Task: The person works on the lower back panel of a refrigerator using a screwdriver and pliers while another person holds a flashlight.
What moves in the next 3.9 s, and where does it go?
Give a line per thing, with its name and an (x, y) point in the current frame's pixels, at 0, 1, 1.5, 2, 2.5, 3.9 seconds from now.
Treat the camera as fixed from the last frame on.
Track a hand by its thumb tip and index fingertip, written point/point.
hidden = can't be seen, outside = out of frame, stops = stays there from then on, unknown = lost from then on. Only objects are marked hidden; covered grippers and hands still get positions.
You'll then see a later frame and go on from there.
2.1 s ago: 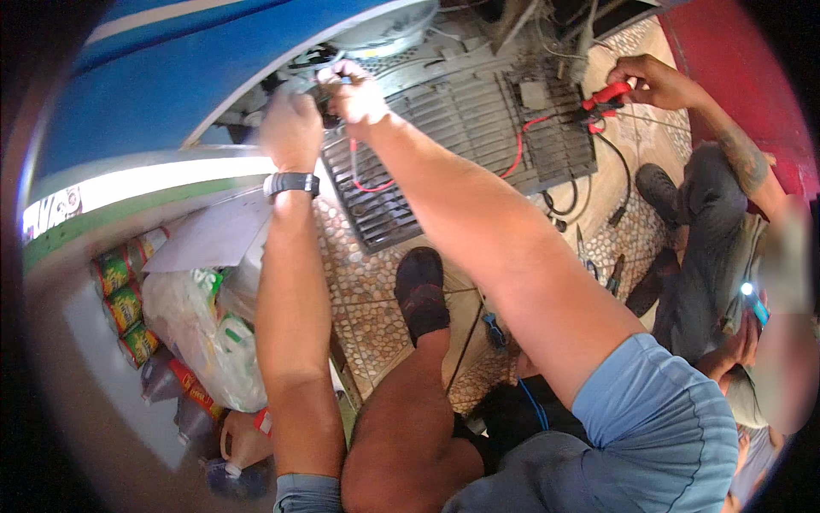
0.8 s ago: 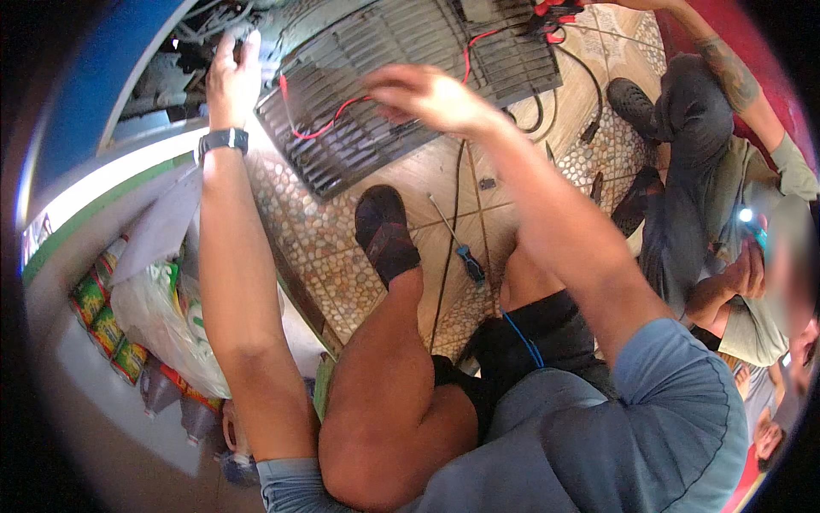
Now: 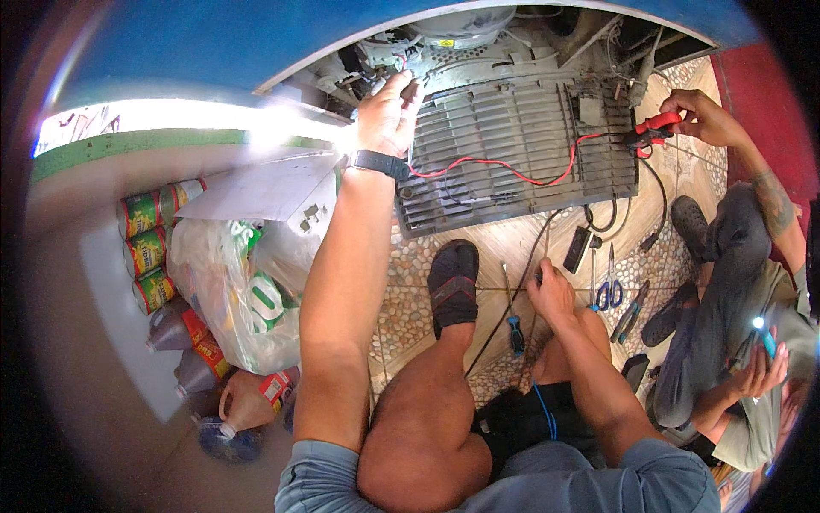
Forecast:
left hand: (402, 73)/(402, 74) (386, 57)/(391, 57) (385, 58)/(387, 59) (392, 57)/(399, 57) (402, 59)/(401, 57) (400, 24)/(388, 22)
right hand: (533, 276)/(542, 259) (413, 60)/(416, 51) (409, 65)/(416, 50) (404, 66)/(414, 52) (412, 63)/(417, 51) (515, 241)/(508, 226)

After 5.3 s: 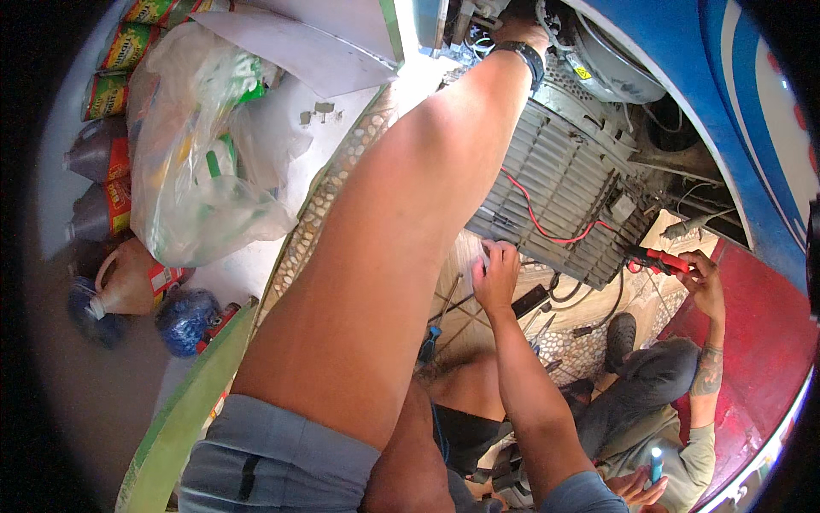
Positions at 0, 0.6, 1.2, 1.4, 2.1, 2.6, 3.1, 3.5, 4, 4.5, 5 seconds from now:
small black compressor relay with wires: hidden hidden hidden hidden (525, 52) (511, 47) (501, 40) (517, 35) hidden hidden hidden
left hand: (539, 27)/(527, 11) (542, 28)/(526, 12) (564, 34)/(553, 27) (531, 39)/(524, 16) (527, 49)/(529, 45) (522, 50)/(507, 39) (513, 38)/(499, 34) (529, 69)/(516, 41) (511, 53)/(505, 27) (500, 14)/outside (557, 39)/(535, 1)
right hand: (481, 260)/(487, 243) (480, 261)/(486, 243) (488, 261)/(496, 244) (478, 261)/(485, 242) (477, 261)/(485, 242) (477, 260)/(485, 242) (469, 258)/(477, 240) (474, 258)/(481, 240) (478, 260)/(484, 243) (464, 258)/(470, 240) (475, 261)/(483, 242)

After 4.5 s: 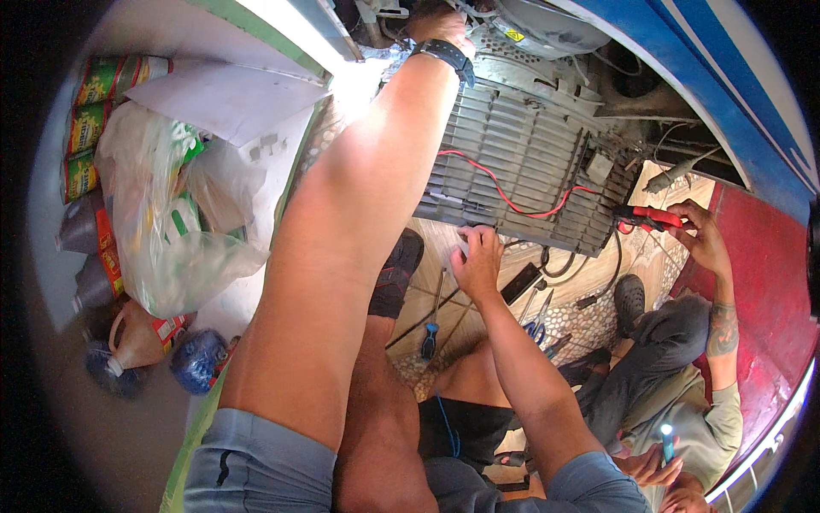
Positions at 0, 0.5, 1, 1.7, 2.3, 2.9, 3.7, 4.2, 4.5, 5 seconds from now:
black power plug with cord: (586, 301) (586, 301) (586, 301) (586, 301) (586, 301) (586, 301) (586, 301) (575, 317) (546, 324) (537, 304)
left hand: (454, 3)/outside (513, 17)/outside (483, 12)/outside (475, 50)/(486, 25) (490, 54)/(489, 33) (375, 180)/(383, 169) (465, 251)/(473, 241) (536, 284)/(537, 253) (524, 271)/(526, 256) (515, 276)/(533, 252)
right hand: (460, 250)/(463, 231) (472, 251)/(477, 232) (489, 233)/(493, 219) (565, 83)/(606, 52) (482, 268)/(501, 245) (460, 291)/(473, 275) (549, 324)/(560, 321) (580, 302)/(577, 301) (549, 313)/(548, 315) (540, 297)/(541, 302)

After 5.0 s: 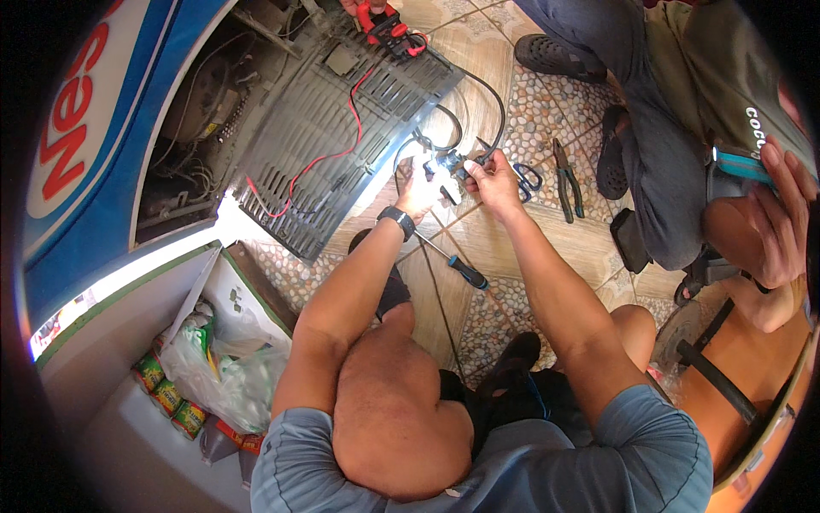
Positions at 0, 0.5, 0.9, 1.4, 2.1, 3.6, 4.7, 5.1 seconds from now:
black and white power strip: (442, 181) (446, 181) (448, 184) (459, 179) stops
left hand: (443, 178)/(431, 150) (450, 173)/(442, 155) (447, 173)/(432, 158) (219, 96)/(240, 104) (223, 87)/(235, 88) (182, 115)/(219, 97) (180, 128)/(194, 121) (175, 130)/(192, 121)
right hand: (467, 163)/(477, 163) (466, 167)/(477, 165) (463, 170)/(471, 168) (497, 216)/(507, 209) (499, 220)/(504, 208) (497, 219)/(502, 205) stops

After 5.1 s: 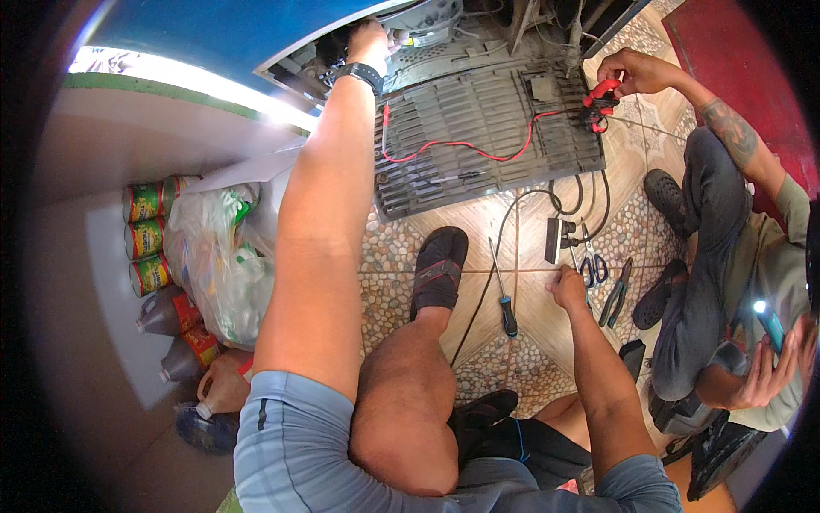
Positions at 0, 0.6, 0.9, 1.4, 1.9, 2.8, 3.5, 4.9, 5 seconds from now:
left hand: (367, 13)/(385, 19) (376, 11)/(390, 26) (377, 12)/(387, 28) (366, 13)/(379, 25) (337, 3)/(347, 5) (344, 15)/(351, 14) (351, 13)/(359, 13) stops

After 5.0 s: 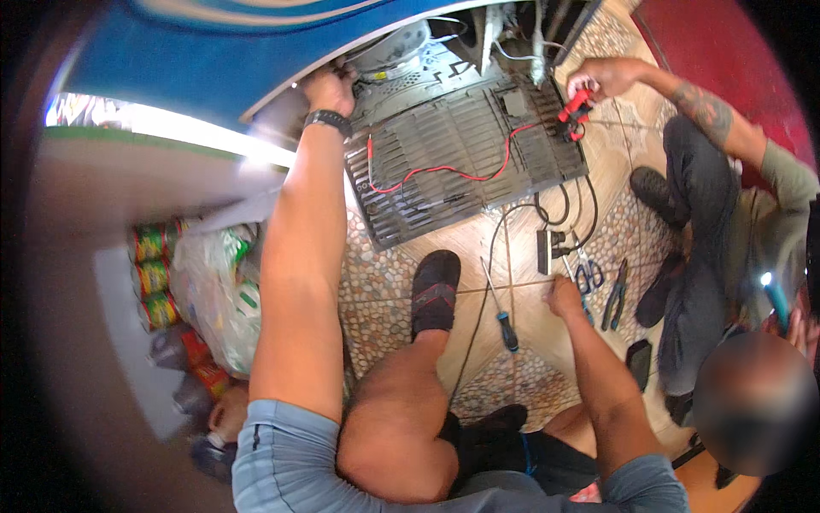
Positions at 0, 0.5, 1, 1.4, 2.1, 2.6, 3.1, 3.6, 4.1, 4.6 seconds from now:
left hand: (325, 51)/(329, 48) (339, 54)/(347, 49) (343, 56)/(345, 49) (341, 60)/(338, 51) (336, 59)/(334, 52) (431, 190)/(436, 184) (401, 221)/(402, 217) (462, 233)/(462, 227) (432, 219)/(430, 213) (509, 253)/(502, 237)
right hand: (546, 299)/(556, 283) (551, 297)/(561, 284) (549, 298)/(560, 284) (547, 298)/(558, 284) (544, 298)/(554, 284) (548, 297)/(558, 284) (545, 297)/(555, 284) (541, 288)/(550, 284) (547, 273)/(556, 275) (558, 252)/(569, 254)

